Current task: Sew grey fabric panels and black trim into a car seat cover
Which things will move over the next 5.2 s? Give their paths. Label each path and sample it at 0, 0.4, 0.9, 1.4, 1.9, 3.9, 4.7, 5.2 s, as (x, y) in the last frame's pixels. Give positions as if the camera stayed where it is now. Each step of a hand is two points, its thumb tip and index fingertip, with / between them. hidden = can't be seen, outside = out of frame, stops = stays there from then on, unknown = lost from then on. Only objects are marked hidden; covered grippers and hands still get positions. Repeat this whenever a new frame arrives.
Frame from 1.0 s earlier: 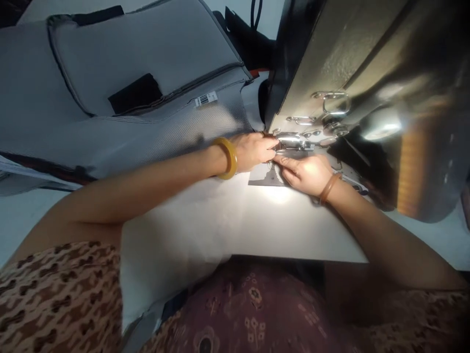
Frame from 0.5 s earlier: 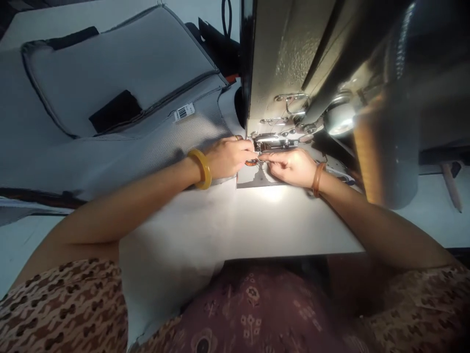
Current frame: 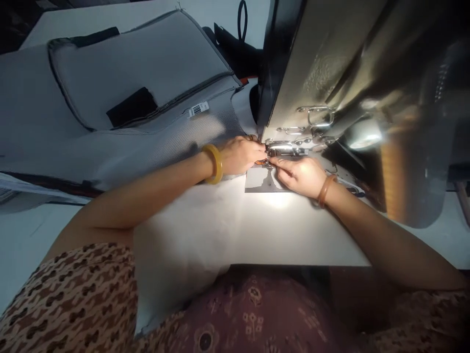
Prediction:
grey and black car seat cover: (132, 101) (132, 101) (135, 102) (133, 102) (116, 102) (34, 162) (33, 153) (38, 151)
left hand: (254, 157)/(258, 161) (254, 155)/(258, 159) (254, 155)/(259, 161) (254, 157)/(258, 164) (250, 159)/(256, 162) (178, 209)/(186, 201) (189, 206)/(200, 196) (193, 204)/(200, 197)
right hand: (279, 169)/(272, 158) (277, 176)/(268, 169) (276, 178)/(267, 171) stops

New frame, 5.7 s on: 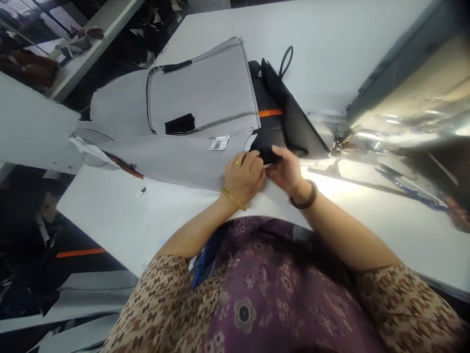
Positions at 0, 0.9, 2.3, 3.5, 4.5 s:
grey and black car seat cover: (182, 117) (200, 117) (180, 107) (176, 144) (176, 143)
left hand: (260, 166)/(259, 165) (256, 157)/(251, 152) (240, 137)/(250, 132) (226, 259)/(238, 249) (283, 134)/(263, 140)

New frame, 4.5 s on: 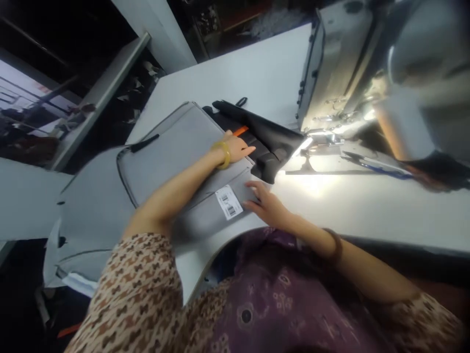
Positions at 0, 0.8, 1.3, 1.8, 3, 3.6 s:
grey and black car seat cover: (162, 181) (165, 204) (160, 206) (160, 184) (187, 182) (187, 181)
left hand: (256, 148)/(241, 157) (249, 163)/(254, 166) (247, 172)/(237, 184) (249, 186)/(241, 190) (274, 160)/(271, 166) (271, 159)/(271, 165)
right hand: (250, 197)/(247, 185) (263, 173)/(253, 174) (294, 204)/(286, 209) (263, 188)/(263, 181) (288, 185)/(277, 183) (287, 182)/(276, 180)

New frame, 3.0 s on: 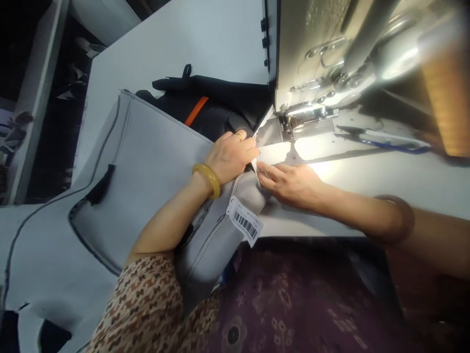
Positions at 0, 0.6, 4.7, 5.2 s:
grey and black car seat cover: (136, 211) (136, 209) (153, 210) (149, 183)
left hand: (250, 151)/(249, 158) (247, 150)/(248, 157) (279, 145)/(279, 150) (279, 142)/(279, 147)
right hand: (272, 180)/(259, 177) (271, 175)/(258, 172) (304, 159)/(298, 155) (300, 161)/(297, 159)

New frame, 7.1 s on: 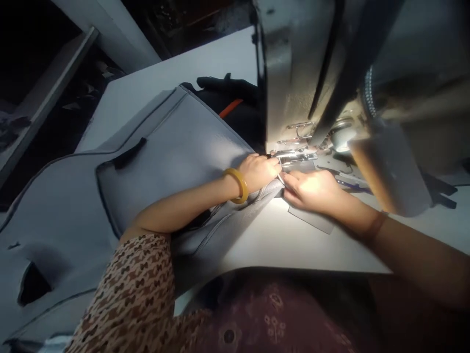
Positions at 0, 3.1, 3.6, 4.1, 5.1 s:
grey and black car seat cover: (151, 194) (122, 197) (104, 212) (104, 252) (165, 194)
right hand: (286, 186)/(286, 181) (300, 167)/(310, 163) (293, 233)/(266, 229) unknown

